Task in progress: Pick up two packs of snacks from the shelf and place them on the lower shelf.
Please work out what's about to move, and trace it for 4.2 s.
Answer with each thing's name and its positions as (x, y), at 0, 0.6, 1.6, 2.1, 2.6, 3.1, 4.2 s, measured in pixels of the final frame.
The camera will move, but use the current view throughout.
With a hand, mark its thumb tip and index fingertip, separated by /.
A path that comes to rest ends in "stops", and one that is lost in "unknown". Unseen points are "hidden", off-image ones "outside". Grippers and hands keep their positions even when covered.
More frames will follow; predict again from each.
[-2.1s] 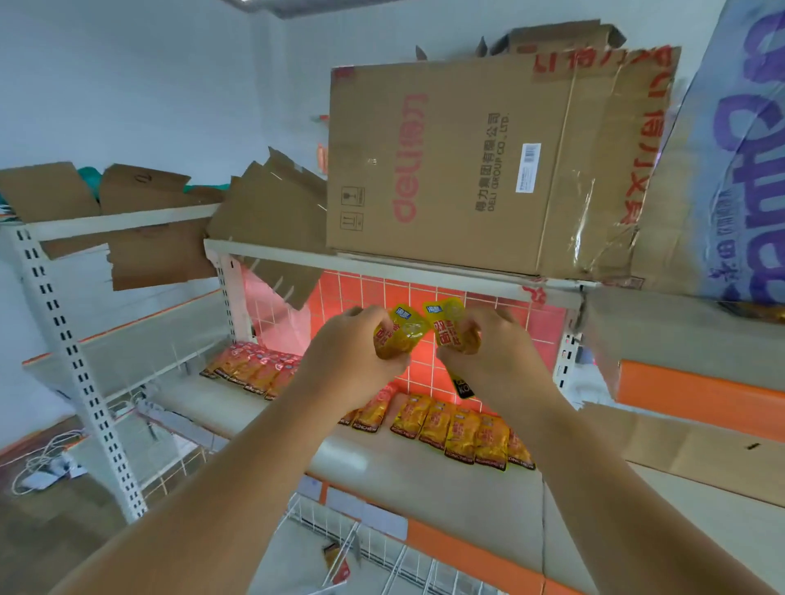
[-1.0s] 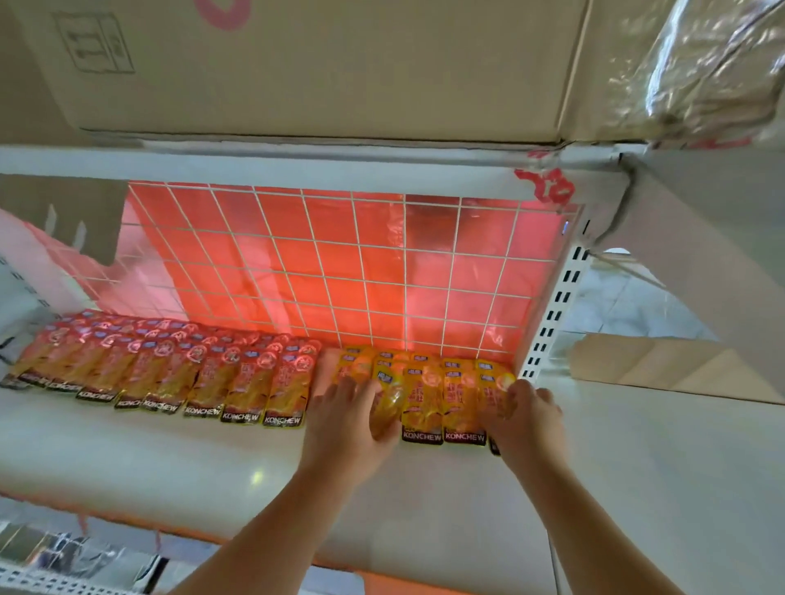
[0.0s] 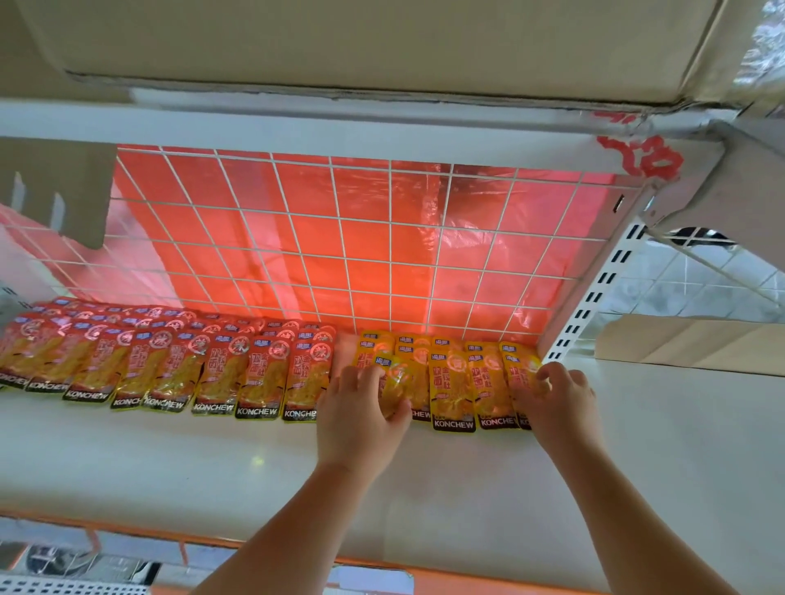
yellow snack pack: (394, 384) (378, 376) hidden hidden hidden hidden hidden
yellow snack pack: (524, 380) (523, 381) (524, 396) stops
left hand: (404, 402)/(382, 383) (390, 383)/(366, 370) (424, 352)/(414, 324) outside unknown
right hand: (516, 385)/(534, 387) (523, 384)/(537, 380) (503, 343)/(508, 332) unknown

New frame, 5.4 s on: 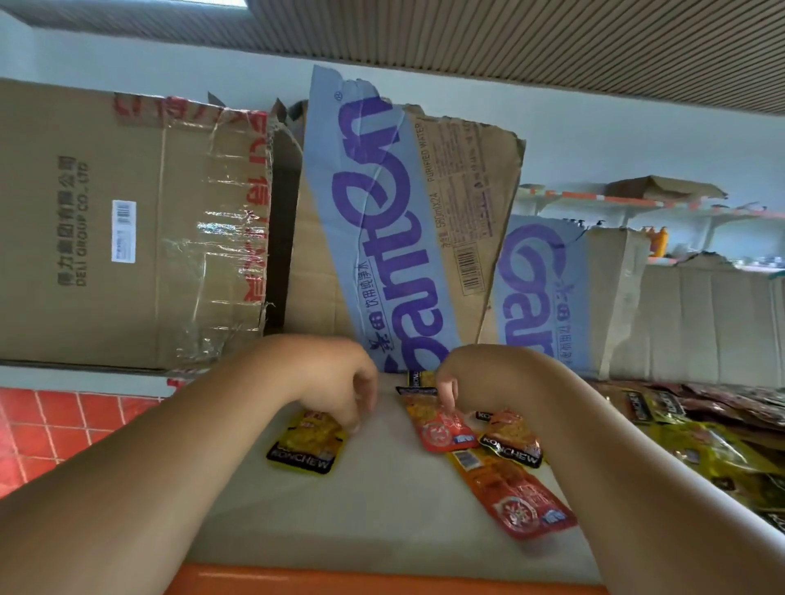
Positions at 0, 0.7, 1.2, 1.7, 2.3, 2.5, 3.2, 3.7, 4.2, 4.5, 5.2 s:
yellow snack pack: (309, 440) (306, 433) (307, 429) (298, 428) (303, 339) (250, 318) outside outside (24, 586) outside outside
yellow snack pack: hidden (413, 382) (410, 415) (397, 432) (365, 326) (337, 320) outside outside (62, 570) outside (118, 593)
red snack pack: (438, 421) (475, 447) (475, 447) (475, 447) (475, 447) hidden hidden hidden hidden hidden hidden
left hand: (361, 434)/(367, 413) (348, 435)/(330, 399) (352, 412)/(323, 390) (342, 423)/(316, 393) (326, 373)/(319, 334) (300, 360)/(284, 309) outside outside outside outside/(52, 594) (104, 591)/(78, 588)
right hand: (466, 403)/(440, 405) (414, 406)/(416, 392) (406, 403)/(398, 414) (368, 445)/(387, 414) (354, 356)/(366, 316) (318, 361)/(332, 300) outside outside (44, 589)/(87, 544) outside/(124, 589) outside/(141, 588)

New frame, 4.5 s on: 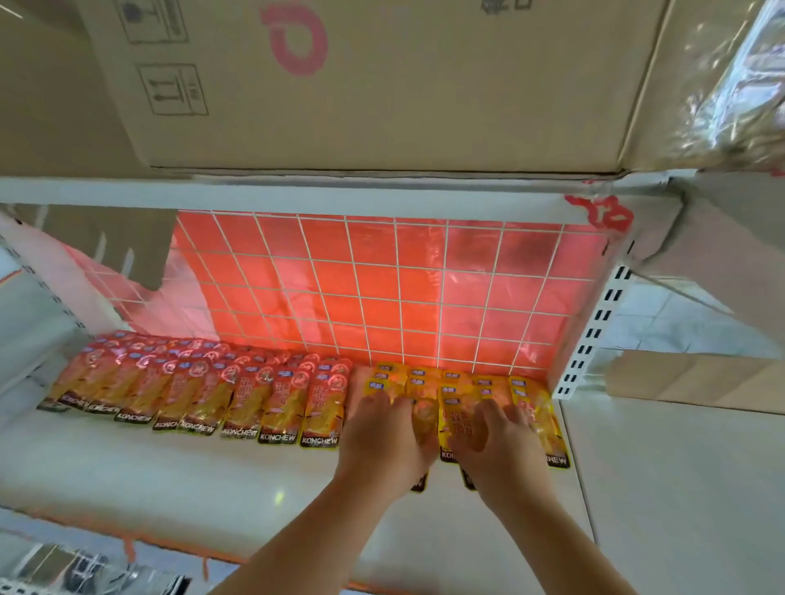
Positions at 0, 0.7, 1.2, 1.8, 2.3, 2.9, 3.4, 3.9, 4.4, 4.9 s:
yellow snack pack: (423, 423) (430, 415) (425, 422) (423, 426) (423, 430) (412, 398) stops
left hand: (438, 431)/(412, 414) (447, 414)/(412, 407) (442, 415)/(407, 407) (441, 422)/(406, 413) (441, 420)/(415, 407) (460, 473)/(458, 434) (459, 469)/(457, 434) (458, 463)/(458, 429) (443, 402)/(443, 365) (532, 240)/(557, 131)
right hand: (449, 434)/(472, 416) (450, 418)/(473, 413) (438, 420)/(466, 416) (442, 432)/(462, 407) (463, 407)/(470, 400) (484, 390)/(470, 383) (486, 389)/(473, 381) (485, 378)/(476, 371) (461, 368)/(463, 358) (562, 156)/(570, 103)

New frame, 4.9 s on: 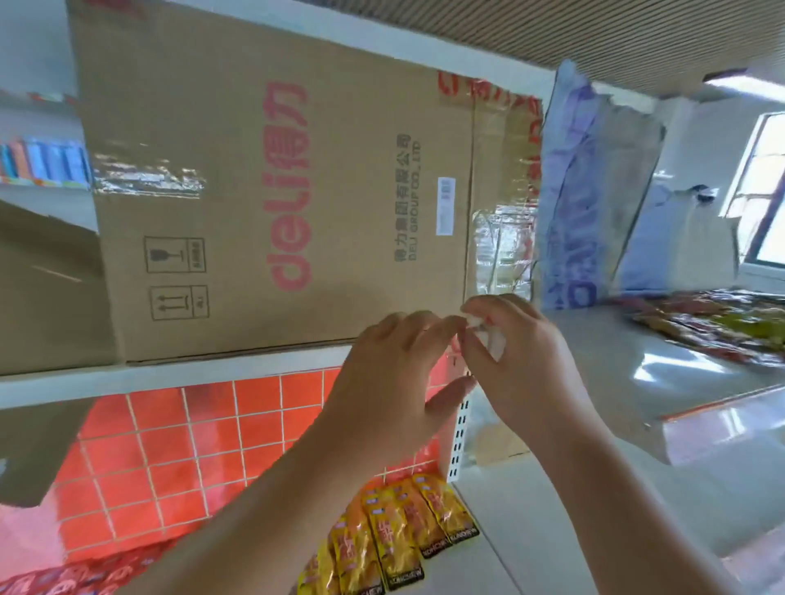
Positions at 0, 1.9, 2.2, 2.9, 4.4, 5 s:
red snack pack: hidden (726, 353) (729, 354) (701, 350) (618, 348) (625, 350)
red snack pack: hidden hidden hidden (651, 300) (690, 339) (679, 340)
right hand: (464, 335)/(460, 312) (713, 307)/(708, 316) (676, 315)/(667, 316) (661, 299)/(651, 293) (681, 315)/(669, 330) (683, 348)/(664, 331)

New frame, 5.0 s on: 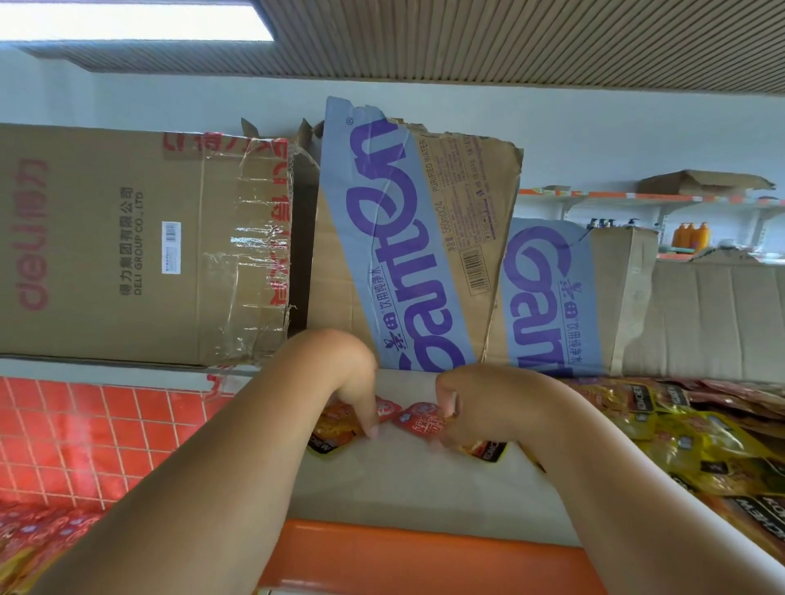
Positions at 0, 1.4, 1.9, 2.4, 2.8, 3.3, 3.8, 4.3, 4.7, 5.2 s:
red snack pack: (345, 426) hidden hidden outside outside outside outside outside outside outside
red snack pack: (446, 431) outside hidden outside outside outside outside outside outside outside
left hand: (370, 437)/(357, 400) outside unknown
right hand: (431, 443)/(439, 414) outside outside outside outside outside outside outside outside outside

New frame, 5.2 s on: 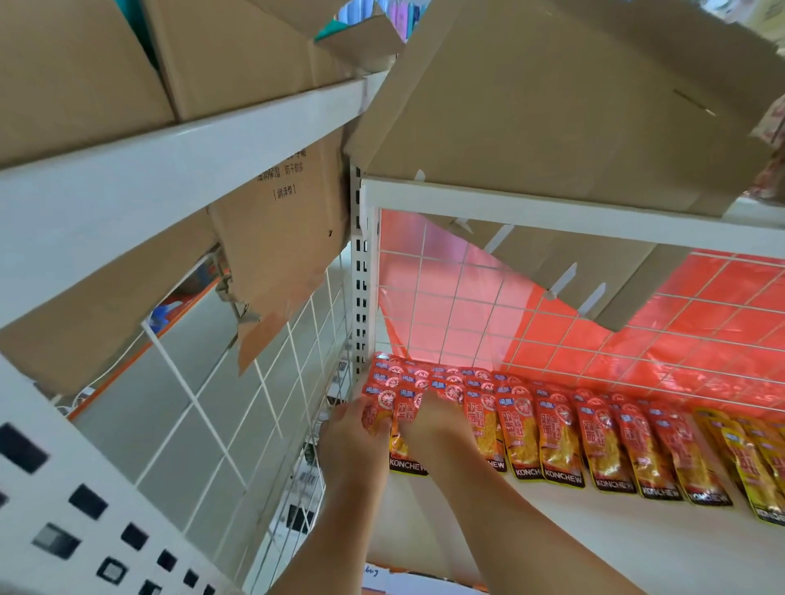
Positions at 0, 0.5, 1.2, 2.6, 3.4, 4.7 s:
red snack pack: (378, 409) (377, 410) (389, 442) hidden hidden hidden
red snack pack: (406, 427) (409, 430) (420, 450) hidden hidden hidden
left hand: (384, 415)/(369, 401) (386, 412)/(369, 400) (515, 383)/(500, 353) unknown
right hand: (407, 418)/(421, 405) (405, 420)/(420, 408) (539, 369)/(548, 348) unknown

